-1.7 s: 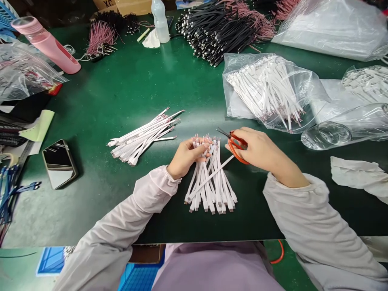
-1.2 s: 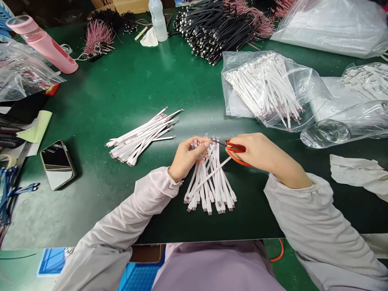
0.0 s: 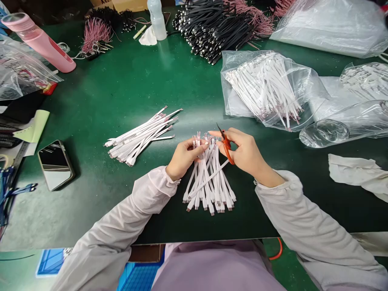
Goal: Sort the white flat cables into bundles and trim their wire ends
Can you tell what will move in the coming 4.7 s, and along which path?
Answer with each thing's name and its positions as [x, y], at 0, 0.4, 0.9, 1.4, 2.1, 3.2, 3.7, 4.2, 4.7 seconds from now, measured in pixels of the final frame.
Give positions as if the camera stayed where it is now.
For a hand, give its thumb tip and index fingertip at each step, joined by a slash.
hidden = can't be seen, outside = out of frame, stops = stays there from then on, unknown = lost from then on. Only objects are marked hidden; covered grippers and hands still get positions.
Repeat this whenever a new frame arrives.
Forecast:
right hand: [219, 143]/[213, 143] [220, 144]/[209, 141] [219, 144]/[212, 143] [212, 146]/[211, 147] [219, 142]/[209, 138] [232, 142]/[224, 142] [221, 141]/[212, 135] [215, 146]/[208, 144] [217, 145]/[212, 144]

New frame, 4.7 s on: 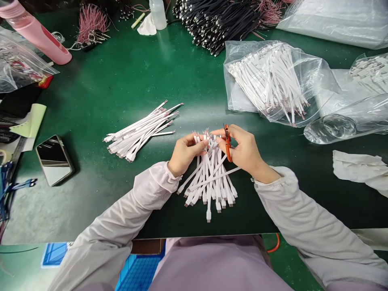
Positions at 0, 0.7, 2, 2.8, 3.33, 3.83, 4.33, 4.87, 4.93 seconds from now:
orange-handled scissors: [227, 142] [222, 143] [217, 146] [222, 142] [221, 139] [219, 140] [221, 140] [200, 160] [198, 162]
left hand: [212, 141]/[206, 142] [211, 140]/[206, 142] [209, 145]/[203, 136] [209, 136]/[204, 141] [210, 136]/[208, 141] [209, 135]/[211, 138] [208, 135]/[210, 139] [166, 138]/[154, 111] [160, 135]/[150, 115]
right hand: [219, 140]/[214, 140] [219, 140]/[209, 136] [217, 146]/[220, 151] [218, 140]/[209, 136] [216, 137]/[207, 132] [215, 137]/[205, 133] [214, 138]/[207, 135] [204, 157]/[194, 160] [202, 160]/[196, 165]

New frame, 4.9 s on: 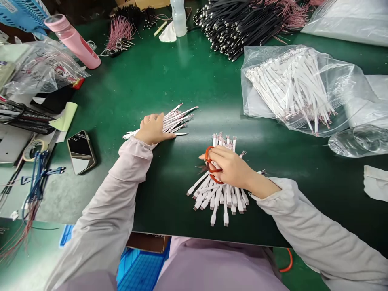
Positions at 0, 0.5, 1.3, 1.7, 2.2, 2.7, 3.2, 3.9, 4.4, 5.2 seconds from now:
orange-handled scissors: [211, 164] [209, 166] [209, 166] [200, 184] [230, 150] [231, 142] [229, 143] [228, 161] [227, 158] [226, 157]
bundle of white flat cables: [159, 129] [104, 99] [117, 127] [163, 153] [197, 170] stops
left hand: [174, 136]/[166, 116] [129, 108]/[126, 104] [129, 118]/[125, 116] [177, 136]/[174, 136] [212, 151]/[206, 151] [210, 148]/[207, 147] [211, 149]/[207, 148] [210, 147]/[206, 146] [211, 148]/[207, 149] [210, 146]/[210, 148]
right hand: [214, 162]/[209, 167] [212, 163]/[212, 172] [210, 162]/[206, 168] [207, 178]/[203, 183] [221, 145]/[216, 143] [235, 140]/[232, 143] [238, 139]/[233, 144] [211, 164]/[223, 175] [210, 161]/[221, 173] [212, 157]/[214, 165]

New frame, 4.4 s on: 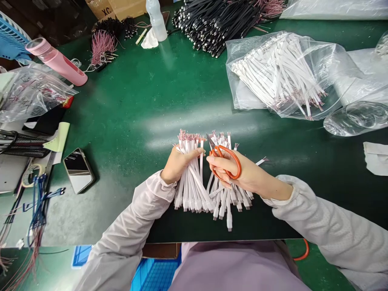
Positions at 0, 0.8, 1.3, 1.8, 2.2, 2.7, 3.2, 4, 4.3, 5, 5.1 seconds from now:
orange-handled scissors: [221, 157] [221, 155] [222, 145] [229, 141] [223, 146] [225, 141] [226, 143] [212, 156] [216, 157] [224, 141] [223, 142]
right hand: [206, 163]/[218, 173] [207, 158]/[211, 166] [216, 147]/[207, 140] [217, 144]/[211, 143] [215, 147]/[207, 143] [212, 144]/[216, 146] [220, 143]/[214, 143] [215, 153]/[201, 137] [216, 153]/[200, 144] [213, 144]/[215, 146] [217, 142]/[215, 144]

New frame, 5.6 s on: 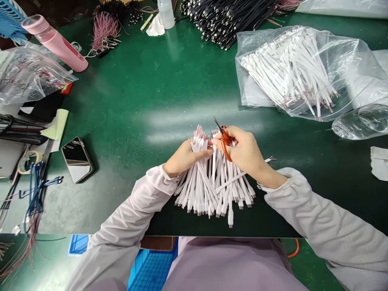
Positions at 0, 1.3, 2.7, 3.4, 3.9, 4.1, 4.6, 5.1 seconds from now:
orange-handled scissors: [225, 139] [225, 141] [232, 136] [230, 137] [230, 137] [230, 137] [232, 144] [225, 149]
left hand: [217, 151]/[214, 147] [214, 147]/[208, 153] [216, 145]/[212, 151] [211, 144]/[208, 144] [210, 145]/[207, 144] [211, 145]/[209, 144] [212, 145]/[208, 147] [211, 146]/[206, 146]
right hand: [216, 142]/[220, 144] [216, 141]/[218, 146] [211, 143]/[212, 145] [240, 135]/[234, 137] [241, 134]/[231, 136] [240, 133]/[233, 136] [222, 142]/[214, 137] [224, 146]/[212, 144]

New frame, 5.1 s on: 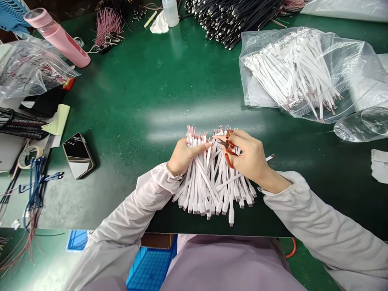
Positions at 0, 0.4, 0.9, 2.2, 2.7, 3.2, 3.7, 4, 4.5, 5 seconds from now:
orange-handled scissors: [227, 148] [225, 150] [230, 136] [222, 156] [225, 155] [222, 158] [230, 135] [237, 131] [234, 140] [227, 136]
left hand: [214, 144]/[209, 144] [213, 144]/[210, 142] [217, 146]/[210, 146] [209, 139]/[206, 140] [208, 142]/[208, 138] [209, 141]/[205, 140] [216, 145]/[214, 148] [218, 148]/[218, 147] [208, 144]/[209, 136] [212, 141]/[206, 150]
right hand: [226, 145]/[215, 143] [228, 144]/[212, 140] [218, 137]/[220, 139] [207, 163]/[217, 171] [208, 158]/[212, 166] [207, 160]/[211, 170] [208, 141]/[212, 146] [218, 131]/[224, 144] [225, 138]/[219, 135] [212, 141]/[210, 141]

